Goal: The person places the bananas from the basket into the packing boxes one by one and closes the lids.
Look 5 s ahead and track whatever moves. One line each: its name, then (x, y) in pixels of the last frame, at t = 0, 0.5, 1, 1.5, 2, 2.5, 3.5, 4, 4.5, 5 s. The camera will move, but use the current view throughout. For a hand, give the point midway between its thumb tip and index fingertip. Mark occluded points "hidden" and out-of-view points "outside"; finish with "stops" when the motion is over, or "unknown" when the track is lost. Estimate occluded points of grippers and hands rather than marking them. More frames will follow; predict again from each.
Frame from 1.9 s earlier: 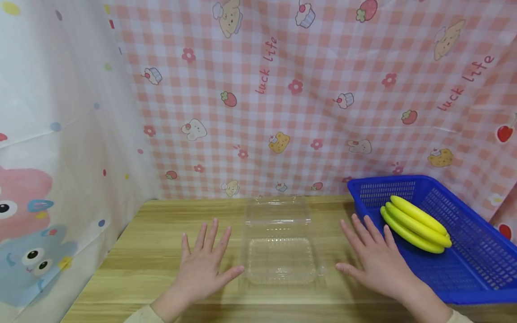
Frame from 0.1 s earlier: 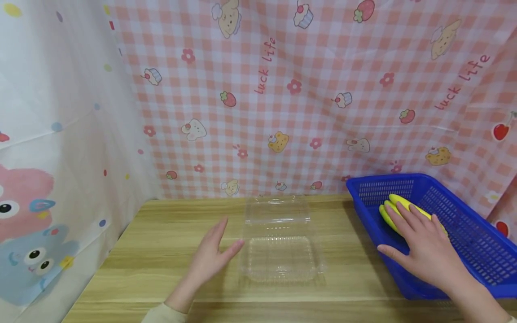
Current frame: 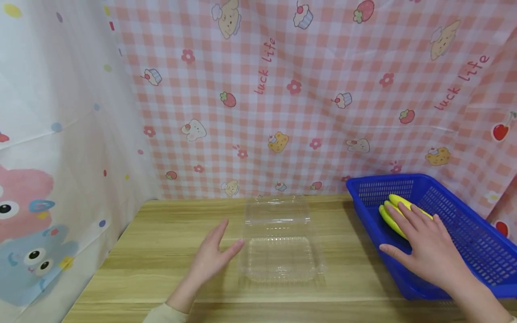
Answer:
left hand: (235, 226) (239, 229) (240, 234) (242, 237) stops
right hand: (375, 222) (387, 219) (393, 216) (395, 209) (398, 202) (400, 195) (397, 185) (397, 185) (392, 186) (388, 193)

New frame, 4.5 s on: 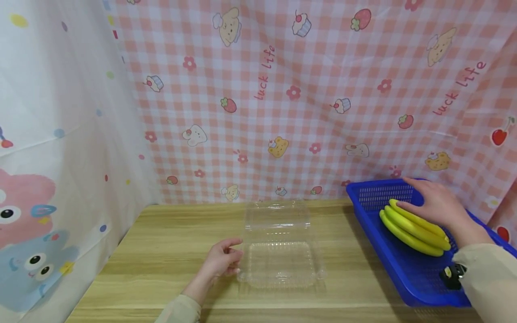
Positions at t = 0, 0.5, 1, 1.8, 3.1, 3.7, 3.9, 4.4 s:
right hand: (391, 190) (388, 197) (385, 203) (379, 208) (383, 215) (385, 215) (386, 214) (388, 211)

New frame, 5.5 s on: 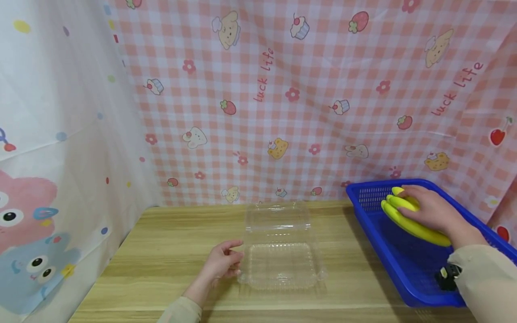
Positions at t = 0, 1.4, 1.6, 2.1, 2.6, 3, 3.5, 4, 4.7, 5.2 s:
bunch of yellow bananas: (414, 220) (379, 204) (371, 203) (351, 203) (329, 208) (314, 218) (295, 234) (281, 245) (277, 256) (275, 260)
right hand: (389, 200) (360, 194) (354, 195) (337, 196) (316, 202) (302, 212) (284, 229) (271, 240) (265, 251) (263, 256)

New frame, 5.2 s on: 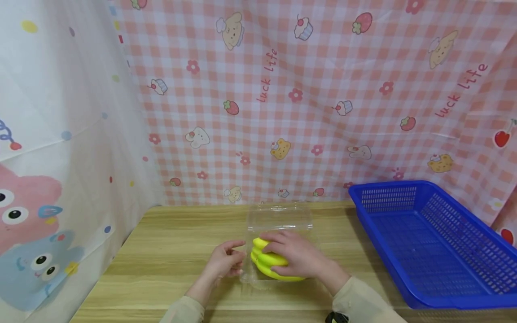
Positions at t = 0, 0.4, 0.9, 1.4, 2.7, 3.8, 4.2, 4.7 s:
left hand: (245, 244) (245, 244) (245, 245) (245, 244) (245, 245) (242, 240) (237, 230) (238, 224)
right hand: (266, 256) (265, 258) (265, 256) (264, 257) (289, 244) (308, 227) (313, 220) (317, 214)

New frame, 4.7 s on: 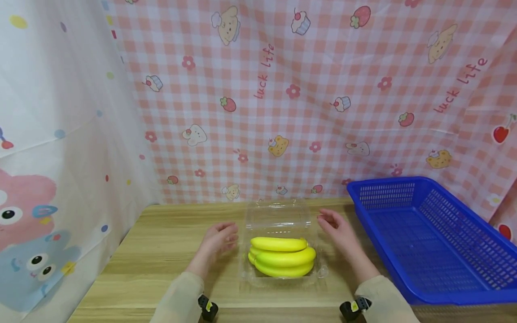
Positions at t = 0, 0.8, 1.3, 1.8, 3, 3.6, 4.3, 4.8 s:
left hand: (236, 222) (238, 216) (240, 215) (242, 212) (242, 200) (241, 200) (240, 206) (239, 212)
right hand: (315, 212) (313, 211) (311, 211) (309, 209) (310, 197) (310, 196) (312, 200) (313, 207)

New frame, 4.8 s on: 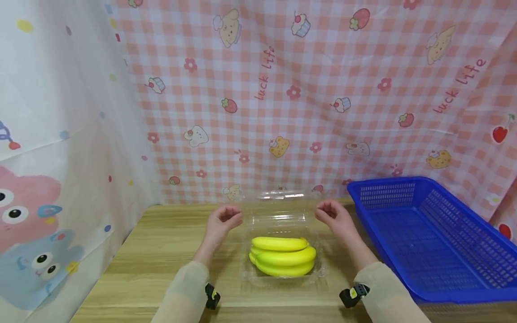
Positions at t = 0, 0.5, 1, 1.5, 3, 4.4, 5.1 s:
clear plastic clamshell box: (281, 239) (282, 242) (282, 246) (282, 248) stops
left hand: (240, 212) (239, 218) (240, 222) (240, 232) (241, 248) stops
right hand: (314, 207) (315, 212) (316, 218) (317, 226) (318, 241) (320, 240) (321, 238)

